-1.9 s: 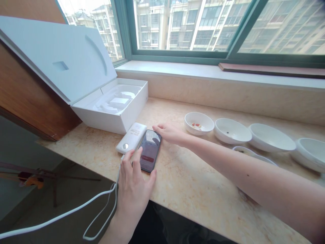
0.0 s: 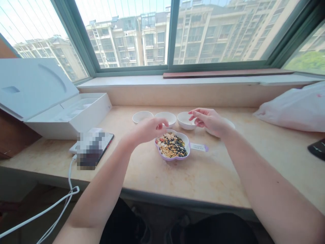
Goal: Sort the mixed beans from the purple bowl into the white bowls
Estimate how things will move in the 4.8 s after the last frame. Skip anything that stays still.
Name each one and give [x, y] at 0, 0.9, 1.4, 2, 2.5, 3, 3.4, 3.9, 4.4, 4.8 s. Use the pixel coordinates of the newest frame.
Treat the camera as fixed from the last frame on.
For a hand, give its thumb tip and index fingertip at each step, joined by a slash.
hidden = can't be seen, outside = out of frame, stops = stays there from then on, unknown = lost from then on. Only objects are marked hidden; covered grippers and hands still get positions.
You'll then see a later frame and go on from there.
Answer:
red bean: hidden hidden [170, 131] [167, 118] [164, 116] [176, 127] [174, 120] [143, 116] hidden hidden
left hand: [164, 131]/[166, 131] [160, 141]/[161, 144] [170, 134]/[170, 138] [167, 114]/[168, 120] [168, 112]/[168, 120] [178, 130]/[180, 128] [173, 119]/[176, 121] [143, 115]/[145, 115] [144, 118]/[146, 115] [159, 123]/[163, 119]
right hand: [190, 113]/[188, 117] [176, 132]/[176, 136] [177, 132]/[177, 136] [179, 129]/[178, 133] [179, 129]/[179, 133] [178, 130]/[177, 134] [178, 130]/[178, 135] [178, 131]/[178, 135] [179, 132]/[178, 135] [176, 135]/[174, 137]

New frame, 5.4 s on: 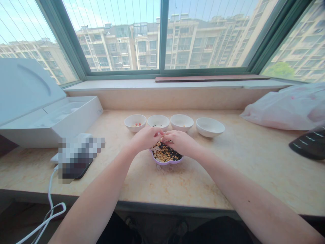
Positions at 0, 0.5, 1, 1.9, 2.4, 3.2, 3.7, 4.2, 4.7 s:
black bean: hidden [172, 126] [177, 120] [169, 126] [142, 117] [158, 116] hidden hidden hidden
left hand: [160, 136]/[163, 138] [159, 136]/[161, 138] [160, 138]/[162, 140] [157, 138]/[159, 140] [155, 149]/[156, 150] [159, 150]/[164, 150] [161, 149]/[164, 154] [163, 146]/[164, 150] [159, 124]/[157, 129]
right hand: [166, 143]/[162, 147] [172, 130]/[170, 130] [178, 123]/[175, 118] [168, 129]/[167, 128] [143, 119]/[141, 120] [160, 117]/[158, 119] [172, 131]/[171, 134] [171, 134]/[169, 138] [168, 146]/[166, 148]

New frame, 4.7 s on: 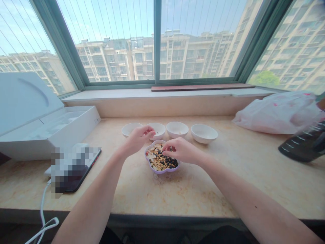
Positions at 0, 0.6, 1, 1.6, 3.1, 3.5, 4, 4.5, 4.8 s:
pale bean: [154, 132] [136, 118] [146, 122] [163, 141] [181, 128] hidden hidden hidden hidden
red bean: hidden hidden hidden hidden hidden hidden hidden [157, 132] [144, 121]
left hand: [155, 133]/[153, 137] [137, 115]/[140, 121] [147, 119]/[148, 127] [164, 137]/[163, 138] [153, 151]/[153, 154] [153, 158]/[152, 159] [153, 158]/[149, 161] [159, 135]/[158, 138] [148, 119]/[147, 128]
right hand: [164, 154]/[163, 155] [163, 150]/[162, 154] [163, 149]/[163, 153] [163, 147]/[163, 151] [181, 129]/[180, 129] [181, 129]/[179, 130] [170, 137]/[168, 139] [168, 139]/[167, 141] [168, 139]/[167, 142]

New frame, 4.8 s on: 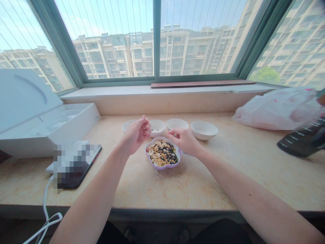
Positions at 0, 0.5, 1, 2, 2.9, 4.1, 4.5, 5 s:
red bean: [145, 118] [148, 119] [149, 119] [133, 127] hidden hidden hidden hidden
left hand: [148, 116]/[147, 124] [148, 119]/[148, 121] [149, 119]/[147, 118] [133, 128]/[135, 128] [151, 139]/[153, 143] [151, 139]/[152, 142] [152, 142]/[153, 145] [152, 140]/[155, 141]
right hand: [168, 136]/[167, 138] [169, 135]/[168, 138] [169, 139]/[171, 143] [169, 143]/[170, 143] [164, 149]/[157, 149] [176, 124]/[174, 123] [179, 120]/[180, 118] [180, 122]/[178, 118]

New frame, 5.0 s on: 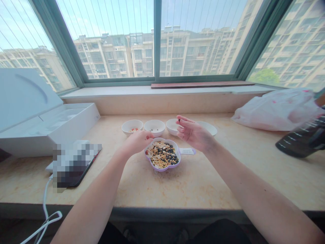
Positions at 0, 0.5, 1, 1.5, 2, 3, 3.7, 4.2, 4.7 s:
black bean: [179, 120] [168, 130] [165, 130] [163, 133] [152, 127] hidden hidden hidden hidden
red bean: hidden hidden hidden hidden hidden hidden [162, 144] [163, 136] [172, 124]
left hand: [152, 139]/[154, 141] [154, 138]/[156, 141] [163, 136]/[167, 131] [162, 134]/[163, 135] [152, 126]/[152, 127] [154, 142]/[152, 147] [154, 141]/[153, 146] [154, 141]/[153, 145] [157, 144]/[160, 147]
right hand: [179, 122]/[178, 118] [167, 133]/[165, 134] [164, 134]/[167, 129] [164, 134]/[163, 131] [166, 139]/[164, 140] [165, 149]/[160, 150] [164, 146]/[164, 152] [164, 139]/[162, 141] [172, 124]/[171, 126]

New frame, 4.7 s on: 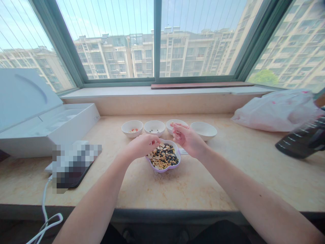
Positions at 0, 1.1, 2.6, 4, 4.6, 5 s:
red bean: [172, 125] [164, 134] [134, 127] hidden hidden hidden
pale bean: hidden hidden hidden hidden [169, 129] [178, 123]
left hand: [157, 144]/[160, 148] [163, 136]/[166, 133] [133, 128]/[134, 127] [153, 135]/[156, 133] [156, 138]/[158, 141] [159, 143]/[163, 144]
right hand: [172, 125]/[171, 127] [164, 138]/[163, 136] [166, 151]/[164, 151] unknown

